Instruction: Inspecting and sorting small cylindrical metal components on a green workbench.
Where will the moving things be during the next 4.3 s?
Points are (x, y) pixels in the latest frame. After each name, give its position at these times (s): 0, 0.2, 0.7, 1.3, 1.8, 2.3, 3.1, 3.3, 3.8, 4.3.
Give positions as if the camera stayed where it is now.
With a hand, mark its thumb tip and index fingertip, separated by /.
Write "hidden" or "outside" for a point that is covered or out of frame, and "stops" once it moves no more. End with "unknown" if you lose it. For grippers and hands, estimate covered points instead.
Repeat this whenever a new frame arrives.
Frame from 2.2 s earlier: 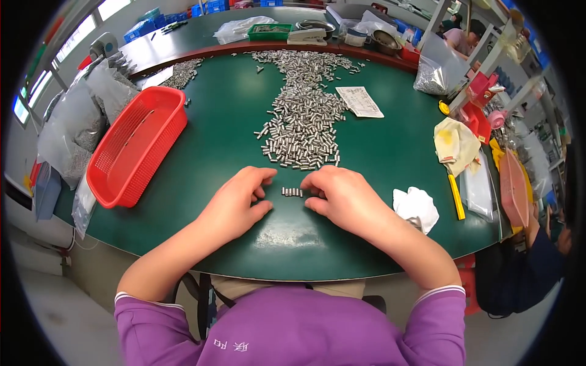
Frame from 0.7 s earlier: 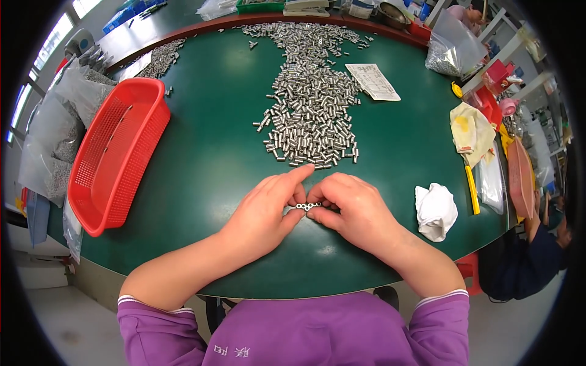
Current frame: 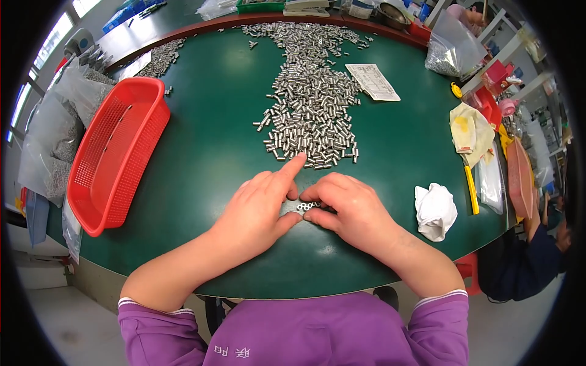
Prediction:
bunch of small metal cylinders: (307, 207) (305, 206) (326, 182) (355, 166) (297, 218) hidden hidden hidden hidden hidden
bunch of small metal cylinders: hidden hidden hidden hidden hidden hidden (310, 180) (309, 183) (312, 194) (311, 199)
left hand: (289, 214)/(302, 158) (281, 198)/(283, 139) (283, 187)/(284, 137) (298, 197)/(301, 159) (293, 177)/(315, 206) (129, 106)/(109, 92) (300, 197)/(310, 147) (298, 201)/(311, 154) (300, 203)/(322, 162) (300, 209)/(324, 163)
right hand: (311, 217)/(309, 199) (306, 218)/(302, 199) (324, 178)/(318, 177) (364, 141)/(342, 156) (304, 224)/(296, 206) (345, 148)/(342, 135) (322, 195)/(320, 178) (325, 197)/(325, 182) (333, 197)/(335, 190) (329, 204)/(332, 195)

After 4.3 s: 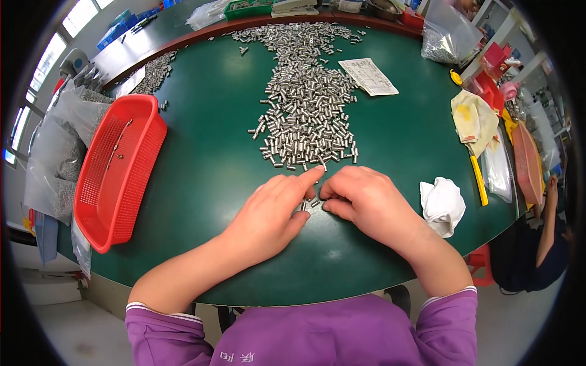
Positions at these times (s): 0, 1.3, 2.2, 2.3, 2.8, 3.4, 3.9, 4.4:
bunch of small metal cylinders: (311, 204) (310, 208) (315, 208) (315, 210) (314, 213) (309, 215) (301, 217) (304, 217)
left hand: (301, 214)/(321, 166) (303, 218)/(320, 169) (304, 221)/(320, 170) (303, 222)/(320, 171) (304, 222)/(321, 172) (273, 206)/(292, 160) (272, 208)/(284, 166) (297, 225)/(306, 177)
right hand: (330, 207)/(333, 198) (332, 185)/(330, 176) (333, 217)/(331, 200) (333, 218)/(332, 203) (327, 221)/(325, 208) (334, 218)/(316, 198) (327, 214)/(321, 202) (321, 223)/(319, 211)

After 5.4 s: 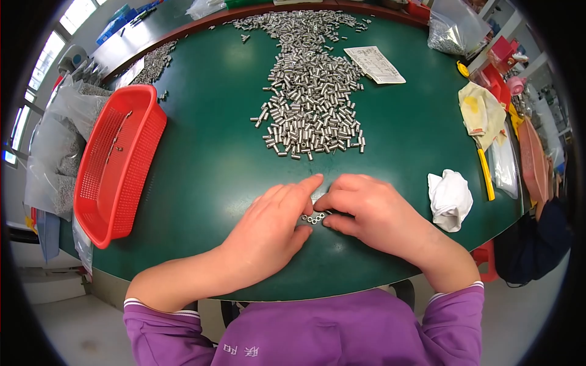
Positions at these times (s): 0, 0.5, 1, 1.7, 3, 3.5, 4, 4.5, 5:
bunch of small metal cylinders: (315, 218) (314, 219) (313, 218) (302, 219) (348, 156) (96, 169) hidden hidden hidden
left hand: (301, 230)/(318, 180) (295, 226)/(316, 177) (299, 228)/(316, 173) (291, 225)/(304, 170) (311, 219)/(317, 212) (314, 218)/(317, 210) (307, 205)/(307, 196) (301, 188)/(296, 174) (303, 193)/(304, 140)
right hand: (332, 221)/(326, 209) (340, 208)/(333, 200) (329, 225)/(319, 210) (314, 227)/(305, 215) (352, 135)/(337, 142) (130, 94)/(128, 70) (332, 185)/(328, 175) (359, 118)/(356, 106) (325, 179)/(315, 166)

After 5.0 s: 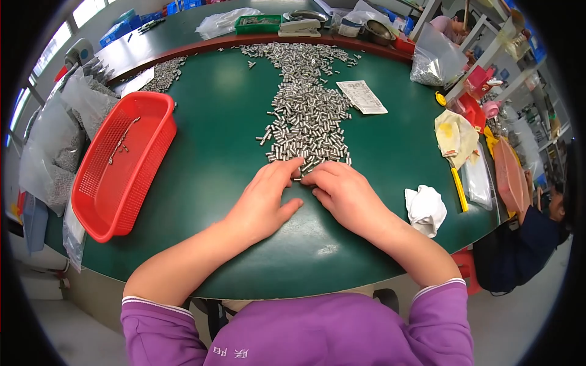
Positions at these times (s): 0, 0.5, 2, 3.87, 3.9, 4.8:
bunch of small metal cylinders: hidden (305, 190) (311, 197) (303, 204) (304, 204) (305, 210)
small metal cylinder: hidden hidden (292, 199) (153, 182) stops
left hand: (297, 205)/(301, 158) (298, 209)/(307, 165) (285, 203)/(291, 149) (277, 195)/(286, 156) (278, 196)/(287, 157) (294, 216)/(303, 163)
right hand: (317, 192)/(309, 181) (322, 201)/(318, 187) (328, 197)/(306, 181) (329, 204)/(314, 186) (328, 204)/(314, 187) (313, 216)/(317, 204)

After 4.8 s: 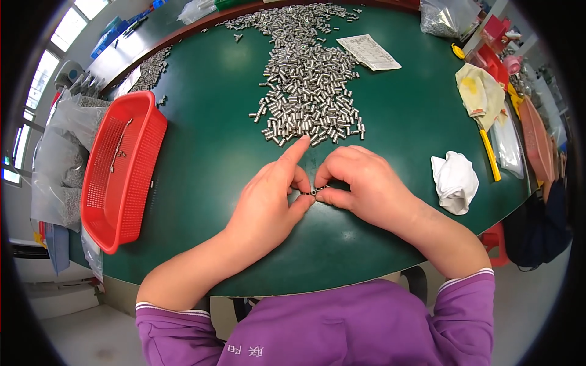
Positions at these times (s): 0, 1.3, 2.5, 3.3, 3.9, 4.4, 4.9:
bunch of small metal cylinders: (314, 191) (313, 194) (314, 192) (312, 191) (338, 167) (368, 140) (360, 145)
left hand: (303, 198)/(304, 137) (286, 203)/(298, 157) (297, 194)/(310, 151) (285, 194)/(291, 140) (284, 186)/(287, 136) (298, 196)/(307, 169) (309, 193)/(309, 184)
right hand: (325, 197)/(328, 183) (329, 200)/(327, 186) (323, 204)/(316, 183) (311, 209)/(306, 186) (312, 188)/(313, 179) (378, 109)/(356, 130) (365, 111)/(348, 134)

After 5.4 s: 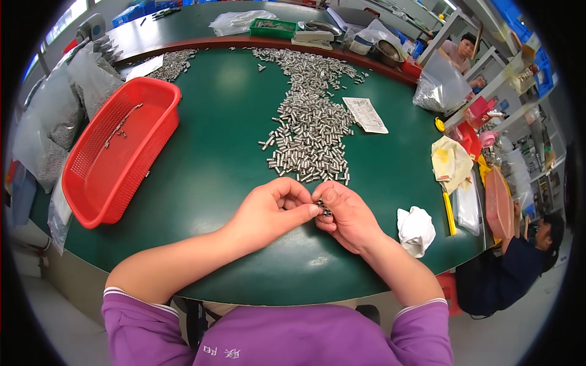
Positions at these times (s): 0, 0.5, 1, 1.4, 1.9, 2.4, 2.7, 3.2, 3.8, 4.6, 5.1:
bunch of small metal cylinders: (323, 209) (320, 210) (327, 202) (331, 200) (331, 200) (337, 189) (253, 120) (103, 142) hidden hidden hidden
small metal cylinder: hidden (310, 204) (300, 199) (302, 198) (305, 200) (303, 185) hidden hidden hidden hidden hidden
left hand: (314, 209)/(308, 204) (308, 207)/(302, 202) (300, 200)/(294, 192) (302, 201)/(299, 192) (300, 207)/(297, 192) (300, 190)/(298, 180) (301, 185)/(301, 173) (303, 190)/(310, 182) (304, 93)/(290, 67) (282, 188)/(287, 166) (283, 171)/(291, 161)
right hand: (327, 187)/(313, 198) (321, 189)/(308, 198) (330, 179)/(312, 191) (333, 177)/(317, 192) (334, 177)/(318, 191) (337, 166)/(325, 177) (244, 102)/(249, 118) (210, 109)/(210, 86) (343, 175)/(339, 167) (325, 167)/(322, 155) (323, 122)/(320, 116)

